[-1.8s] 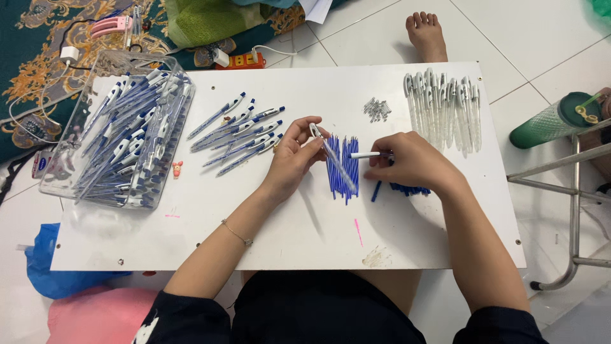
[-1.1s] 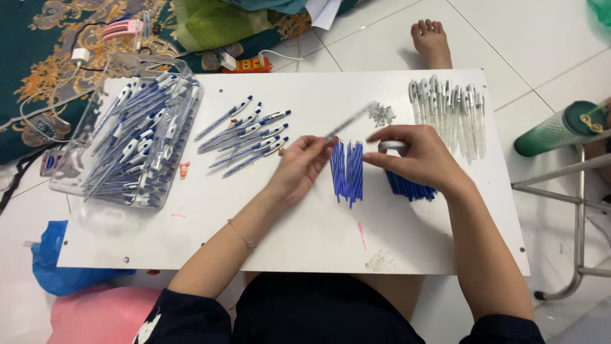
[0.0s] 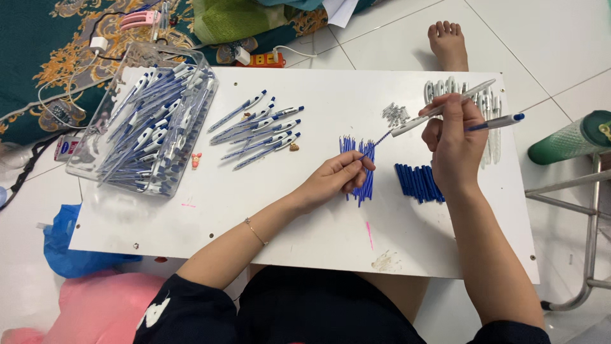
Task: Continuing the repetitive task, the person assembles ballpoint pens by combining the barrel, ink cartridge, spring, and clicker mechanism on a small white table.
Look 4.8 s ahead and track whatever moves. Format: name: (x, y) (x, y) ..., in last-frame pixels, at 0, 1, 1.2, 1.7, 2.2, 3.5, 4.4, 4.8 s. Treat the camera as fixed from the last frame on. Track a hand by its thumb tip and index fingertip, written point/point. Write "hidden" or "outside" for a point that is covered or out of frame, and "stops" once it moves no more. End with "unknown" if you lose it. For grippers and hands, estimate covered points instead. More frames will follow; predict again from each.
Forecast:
blue and white ballpoint pen: (487, 124) (469, 106) (465, 106) (451, 106) (411, 114) (474, 119) (506, 82) (391, 190)
clear pen barrel with white clip: (443, 108) (445, 123) (443, 124) (439, 136) (424, 110) (434, 115) stops
blue ink refill: (374, 145) (334, 158) (335, 160) (337, 170) stops
clear pen with white clip: (266, 152) (266, 152) (266, 152) (266, 152) (266, 152) (304, 145) (336, 128) (347, 153)
left hand: (358, 163)/(374, 167) (332, 165)/(325, 183) (336, 170)/(325, 188) (265, 122)/(260, 133) (283, 150)/(273, 148) (287, 147)/(283, 147) (311, 139)/(321, 125) (336, 153)/(348, 136)
right hand: (454, 95)/(435, 103) (422, 113)/(420, 118) (420, 114)/(418, 119) (420, 120)/(421, 125) (410, 121)/(417, 119) (457, 137)/(464, 114) (491, 87)/(475, 98) (358, 184)/(357, 167)

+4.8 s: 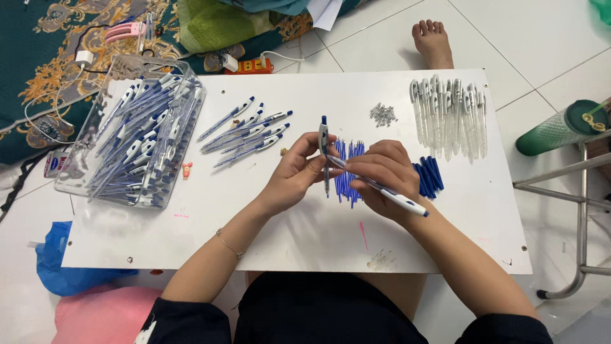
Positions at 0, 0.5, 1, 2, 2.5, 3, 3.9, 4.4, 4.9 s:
blue and white ballpoint pen: (380, 188) (359, 202) (391, 137) (411, 140) (409, 153) (428, 135) (401, 120) (372, 89) (425, 75)
clear pen with white clip: (325, 156) (328, 158) (344, 173) (335, 176) (320, 182) (376, 141) (393, 139) (409, 137) (424, 135)
blue ink refill: hidden hidden hidden hidden hidden (343, 164) (350, 165) (328, 161) (327, 158)
blue pen clicker: hidden hidden (356, 143) (411, 163) (391, 179) hidden hidden hidden hidden
small metal spring: hidden hidden hidden hidden hidden hidden (367, 147) (364, 114) (360, 120)
left hand: (324, 154)/(336, 137) (330, 158)/(339, 140) (343, 177)/(354, 163) (331, 183)/(352, 148) (318, 146)/(329, 142) (342, 162)/(347, 158) (352, 183)/(350, 181) (328, 182)/(323, 189) (335, 167)/(325, 180)
right hand: (347, 184)/(345, 167) (338, 175)/(335, 172) (360, 142)/(357, 143) (415, 154)/(423, 163) (416, 164)/(420, 165) (388, 128)/(383, 122) (371, 148)/(377, 143) (373, 112)/(378, 112) (419, 85)/(421, 94)

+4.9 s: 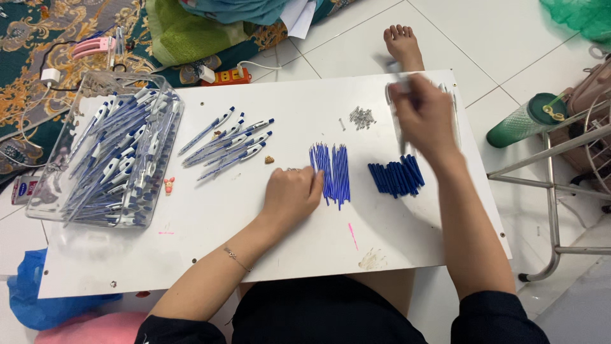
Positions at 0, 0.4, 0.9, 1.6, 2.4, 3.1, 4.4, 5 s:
blue and white ballpoint pen: (399, 76) (454, 78) (400, 119) (389, 124) (394, 154) (360, 212) (384, 146) (376, 152)
clear pen with white clip: (403, 134) (388, 107) stops
blue ink refill: (311, 162) (312, 175) (312, 175) (312, 175) hidden hidden hidden hidden
clear pen with white clip: (232, 161) (232, 161) (245, 148) (244, 150) (311, 159) (317, 161) (322, 184) (321, 156)
left hand: (319, 171)/(311, 185) (244, 156)/(237, 147) (241, 156)/(241, 147) (243, 157)/(245, 142) (314, 166)/(314, 142) (321, 171)/(323, 146) (319, 174)/(325, 141) (304, 151)/(297, 141)
right hand: (394, 87)/(397, 95) (440, 70)/(437, 70) (410, 123)/(402, 110) (394, 129)/(387, 119) (362, 151)/(359, 133) (321, 199)/(326, 181) (380, 160)/(391, 166) (357, 185)/(337, 150)

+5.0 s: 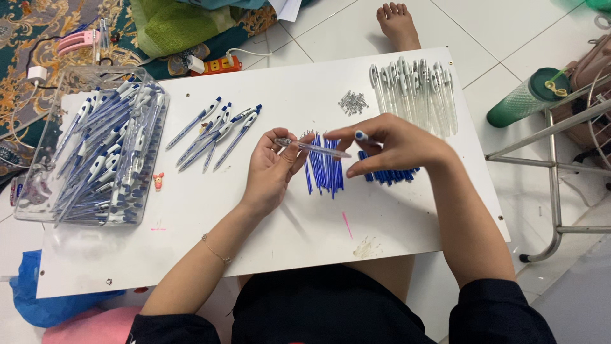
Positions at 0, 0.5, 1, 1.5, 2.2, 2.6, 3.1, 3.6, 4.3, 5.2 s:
blue and white ballpoint pen: (368, 140) (450, 63) (387, 87) (335, 86) (470, 57) (421, 95) (411, 105) (440, 91) (358, 178) (356, 195)
clear pen with white clip: (312, 147) (381, 95) (375, 133) (369, 123) (375, 94) stops
blue ink refill: hidden (332, 150) (336, 139) (304, 160) (307, 163) (307, 163) hidden hidden hidden hidden
small metal spring: hidden hidden (348, 108) (331, 111) (340, 109) stops
clear pen with white clip: hidden hidden hidden (221, 137) (221, 137) (221, 137) (221, 137) (218, 122) (303, 137) (317, 145)
left hand: (295, 142)/(288, 132) (321, 167)/(332, 173) (322, 165)/(332, 171) (309, 177)/(302, 191) (265, 143)/(255, 143) (295, 131)/(303, 127) (326, 104)/(334, 103) (229, 143)/(225, 123) (314, 155)/(312, 137) (319, 164)/(319, 146)
right hand: (349, 176)/(327, 140) (404, 62)/(400, 73) (351, 104)/(351, 110) (335, 108)/(347, 105) (464, 56)/(457, 53) (431, 104)/(423, 91) (422, 113)/(412, 101) (434, 74)/(404, 74) (329, 164)/(330, 164) (327, 167)/(328, 169)

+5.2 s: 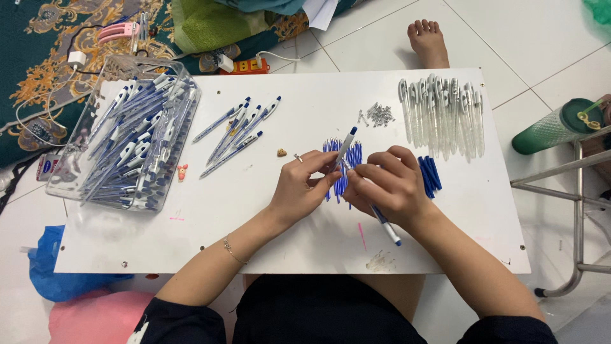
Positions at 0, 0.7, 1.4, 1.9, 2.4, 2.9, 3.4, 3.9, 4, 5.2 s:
blue and white ballpoint pen: (374, 208) (375, 210) (430, 195) (425, 173) (433, 165) (412, 143) (398, 154) (449, 150) (486, 139) (367, 98)
clear pen with white clip: (342, 153) (341, 150) (348, 162) (357, 177) (354, 190) (337, 194) (334, 180) (373, 148) (404, 136) (399, 96)
blue pen clicker: hidden hidden hidden (374, 154) (380, 153) (402, 161) (382, 179) (382, 179) (382, 179) hidden
blue ink refill: hidden hidden hidden hidden hidden hidden hidden (345, 165) (353, 165) (320, 166)
left hand: (339, 172)/(341, 155) (345, 173)/(346, 155) (348, 182)/(352, 166) (354, 198)/(363, 186) (350, 202)/(367, 195) (338, 203)/(356, 150) (321, 151)/(322, 146) (336, 165)/(349, 173) (338, 170)/(353, 176) (324, 187)/(314, 199)
right hand: (348, 177)/(348, 179) (345, 172)/(350, 177) (407, 143)/(385, 146) (381, 145)/(374, 148) (389, 139)/(381, 145) (406, 150)/(411, 154) (396, 163)/(401, 162) (397, 131)/(394, 131) (439, 110)/(428, 113) (368, 114)/(377, 112)

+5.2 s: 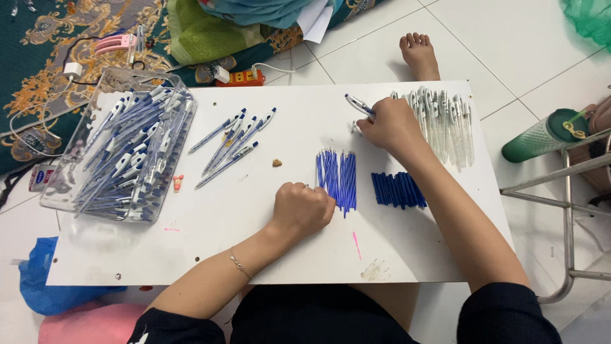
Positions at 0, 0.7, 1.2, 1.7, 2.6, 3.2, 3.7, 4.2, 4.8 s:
blue and white ballpoint pen: (363, 107) (471, 121) (405, 146) (402, 145) (407, 144) (370, 206) (371, 210) (376, 187) (396, 166)
clear pen with white clip: (393, 105) (399, 120) (398, 111) (390, 114) (394, 122) stops
clear pen with white clip: (226, 165) (226, 165) (226, 165) (234, 169) (253, 137) (316, 166) (324, 173) (342, 182) (344, 187)
left hand: (322, 194)/(313, 206) (307, 165)/(293, 167) (246, 153)/(240, 147) (249, 154)/(249, 147) (263, 138)/(258, 139) (312, 158)/(321, 137) (321, 170)/(333, 152) (337, 184)/(352, 169) (338, 189)/(355, 168)
right hand: (364, 123)/(373, 121) (462, 97)/(460, 91) (416, 148)/(402, 118) (408, 146)/(396, 121) (403, 125)/(398, 115) (342, 191)/(339, 186) (339, 189)/(334, 186) (357, 165)/(354, 161) (373, 151)/(381, 171)

